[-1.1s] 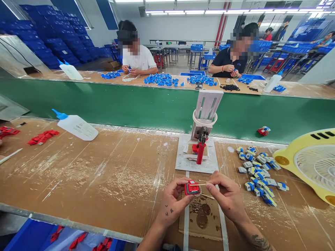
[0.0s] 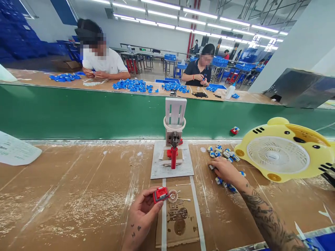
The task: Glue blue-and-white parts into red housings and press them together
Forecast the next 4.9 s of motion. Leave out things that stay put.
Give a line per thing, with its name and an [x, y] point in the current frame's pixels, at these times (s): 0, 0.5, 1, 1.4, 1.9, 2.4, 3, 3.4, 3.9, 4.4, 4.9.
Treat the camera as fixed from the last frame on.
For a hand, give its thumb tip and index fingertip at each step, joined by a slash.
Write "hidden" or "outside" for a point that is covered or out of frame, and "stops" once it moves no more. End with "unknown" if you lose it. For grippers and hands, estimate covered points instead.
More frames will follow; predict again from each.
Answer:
red plastic housing: [161, 194] [181, 198] [185, 202] [185, 202] [182, 203] [175, 207] [177, 199] [177, 203] [155, 158] [169, 153] [170, 155]
blue-and-white plastic part: [212, 166] [206, 183] [205, 187] [203, 199] [190, 202] [186, 204] [185, 192] [171, 178] [158, 164] hidden hidden
left hand: [160, 200]/[157, 191] [181, 205]/[177, 195] [186, 210]/[182, 196] [184, 208]/[184, 197] [177, 207]/[185, 201] [180, 214]/[178, 199] [184, 200]/[178, 193] [175, 206]/[177, 195] [155, 162]/[156, 158] [170, 158]/[173, 152] [170, 159]/[173, 153]
right hand: [215, 169]/[209, 168] [205, 188]/[205, 179] [207, 189]/[200, 178] [202, 205]/[198, 193] [186, 202]/[186, 206] [181, 195]/[189, 209] [184, 199]/[184, 182] [176, 193]/[172, 183] [168, 160]/[175, 169] [170, 144]/[184, 160] [169, 163]/[176, 170]

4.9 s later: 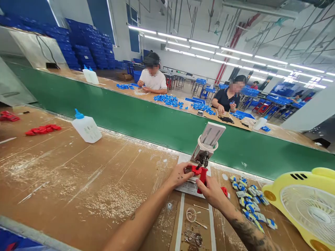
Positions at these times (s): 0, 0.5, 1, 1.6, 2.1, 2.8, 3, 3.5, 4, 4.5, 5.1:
thin wooden glue stick: [199, 223] [199, 223] [201, 221] [200, 215] [204, 215] [204, 208] [197, 201] [197, 202] [196, 217] [197, 200] [195, 200]
red housing with blue-and-white insert: [225, 192] [229, 196] [233, 144] stops
red plastic housing: hidden hidden [127, 179] [137, 195] [179, 186] [185, 194] [187, 197] [188, 197] [185, 195] [189, 201] [189, 203]
left hand: [193, 174]/[197, 169] [177, 170]/[178, 167] [131, 163]/[128, 160] [141, 189]/[140, 184] [180, 180]/[181, 176] [184, 202]/[186, 190] [185, 204]/[190, 192] [183, 205]/[193, 193] [183, 202]/[190, 190] [187, 208]/[193, 196] [186, 209]/[192, 198]
right hand: [194, 178]/[199, 187] [214, 197]/[214, 204] [209, 218]/[204, 212] [201, 213]/[198, 218] [209, 211]/[206, 218] [211, 204]/[205, 209] [204, 199]/[200, 203] [203, 197]/[200, 205] [196, 211]/[197, 224] [204, 195]/[203, 205] [203, 197]/[200, 205]

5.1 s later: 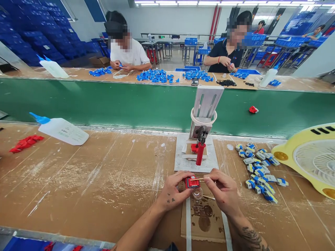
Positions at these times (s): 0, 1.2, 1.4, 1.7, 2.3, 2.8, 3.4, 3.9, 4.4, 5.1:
thin wooden glue stick: [198, 179] [205, 195] stops
red plastic housing: [193, 183] [188, 178] [189, 183] [190, 185] [189, 190] [191, 192] [183, 150] [196, 148] stops
blue-and-white plastic part: hidden [242, 177] [231, 187] [210, 185] [195, 183] hidden hidden hidden hidden hidden
left hand: [190, 188]/[195, 177] [187, 181]/[189, 170] [189, 188]/[192, 174] [191, 193]/[192, 177] [193, 194]/[193, 175] [188, 201]/[188, 181] [184, 155]/[183, 149] [195, 152]/[197, 146] [192, 153]/[196, 149] [148, 162]/[152, 162]
right hand: [205, 176]/[204, 184] [241, 181]/[235, 175] [236, 188]/[225, 174] [209, 192]/[206, 178] [195, 185]/[190, 179] [198, 176]/[197, 182] [205, 143]/[203, 156] [205, 156]/[208, 165] [194, 158]/[195, 159] [219, 172]/[215, 164]

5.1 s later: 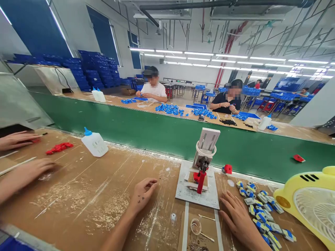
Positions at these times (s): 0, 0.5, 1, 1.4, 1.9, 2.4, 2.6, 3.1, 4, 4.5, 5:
thin wooden glue stick: [204, 234] [204, 234] [200, 231] [203, 232] [206, 227] [200, 212] [199, 212] [206, 219] [204, 222] [199, 209] [205, 217]
red plastic housing: hidden [117, 172] [179, 194] [186, 198] [188, 200] [193, 210] [193, 211] [192, 208] [191, 208] [194, 213] [192, 210]
left hand: [156, 182]/[158, 184] [123, 171]/[122, 168] [180, 196]/[181, 188] [187, 200]/[188, 191] [185, 202]/[186, 194] [196, 221]/[196, 206] [196, 221]/[196, 207] [192, 217]/[193, 203] [193, 217]/[193, 203] [198, 222]/[196, 209] [195, 217]/[193, 206]
right hand: [222, 209]/[218, 200] [220, 201]/[215, 202] [200, 220]/[196, 223] [205, 220]/[203, 230] [211, 217]/[211, 229] [208, 204]/[205, 212] [206, 205]/[203, 213] [212, 212]/[212, 222] [209, 212]/[210, 224] [207, 202]/[206, 213] [211, 212]/[209, 221]

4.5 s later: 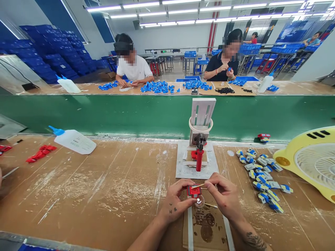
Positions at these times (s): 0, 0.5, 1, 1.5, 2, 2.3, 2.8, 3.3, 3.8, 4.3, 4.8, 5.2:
thin wooden glue stick: [199, 185] [205, 192] [207, 204] stops
red plastic housing: [194, 191] [191, 188] [188, 181] [193, 189] [203, 203] [202, 204] [199, 193] [199, 197] [206, 192] [183, 166] [188, 157] [195, 155]
blue-and-white plastic part: hidden hidden [257, 181] [238, 187] [217, 203] [213, 202] [206, 193] [203, 191] [204, 181] hidden hidden hidden
left hand: [198, 199]/[196, 186] [196, 194]/[193, 184] [188, 186]/[186, 176] [193, 196]/[192, 180] [207, 209]/[205, 189] [206, 207]/[206, 190] [197, 198]/[200, 196] [203, 197]/[201, 188] [203, 201]/[202, 182] [187, 171]/[184, 165] [188, 162]/[189, 157] [194, 159]/[196, 154]
right hand: [206, 180]/[205, 190] [210, 189]/[209, 197] [249, 180]/[248, 182] [247, 190]/[234, 178] [219, 208]/[210, 197] [214, 207]/[206, 197] [208, 196]/[209, 193] [201, 181]/[212, 194] [202, 198]/[197, 178] [199, 168]/[203, 163] [205, 128]/[210, 154] [197, 167]/[202, 177]

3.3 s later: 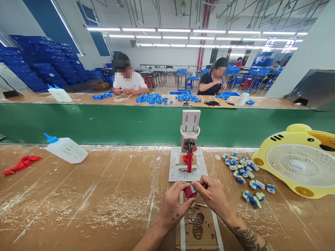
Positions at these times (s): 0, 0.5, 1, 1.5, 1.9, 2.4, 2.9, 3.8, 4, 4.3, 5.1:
red plastic housing: [189, 192] [195, 188] [176, 168] [180, 160] [186, 158] stops
blue-and-white plastic part: [194, 189] [194, 180] hidden hidden hidden hidden hidden hidden hidden hidden hidden
red plastic housing: hidden hidden hidden hidden [96, 198] [96, 198] [96, 198] [117, 197] [119, 197] [132, 195] [181, 181]
left hand: [193, 194]/[192, 187] [193, 197]/[192, 181] [179, 173]/[177, 168] [181, 165]/[181, 162] [186, 163]/[187, 158] [187, 162]/[189, 158] [185, 162]/[189, 157] [131, 181]/[133, 176] [120, 197]/[124, 191] [135, 193]/[132, 190] [179, 189]/[179, 181]
right hand: [191, 179]/[201, 192] [192, 195]/[188, 179] [189, 168]/[193, 165] [191, 131]/[196, 153] [187, 164]/[191, 175] [186, 169]/[196, 178] [187, 171]/[197, 180] [230, 174]/[221, 170] [227, 172]/[219, 173] [210, 161]/[206, 164] [194, 197]/[193, 203]

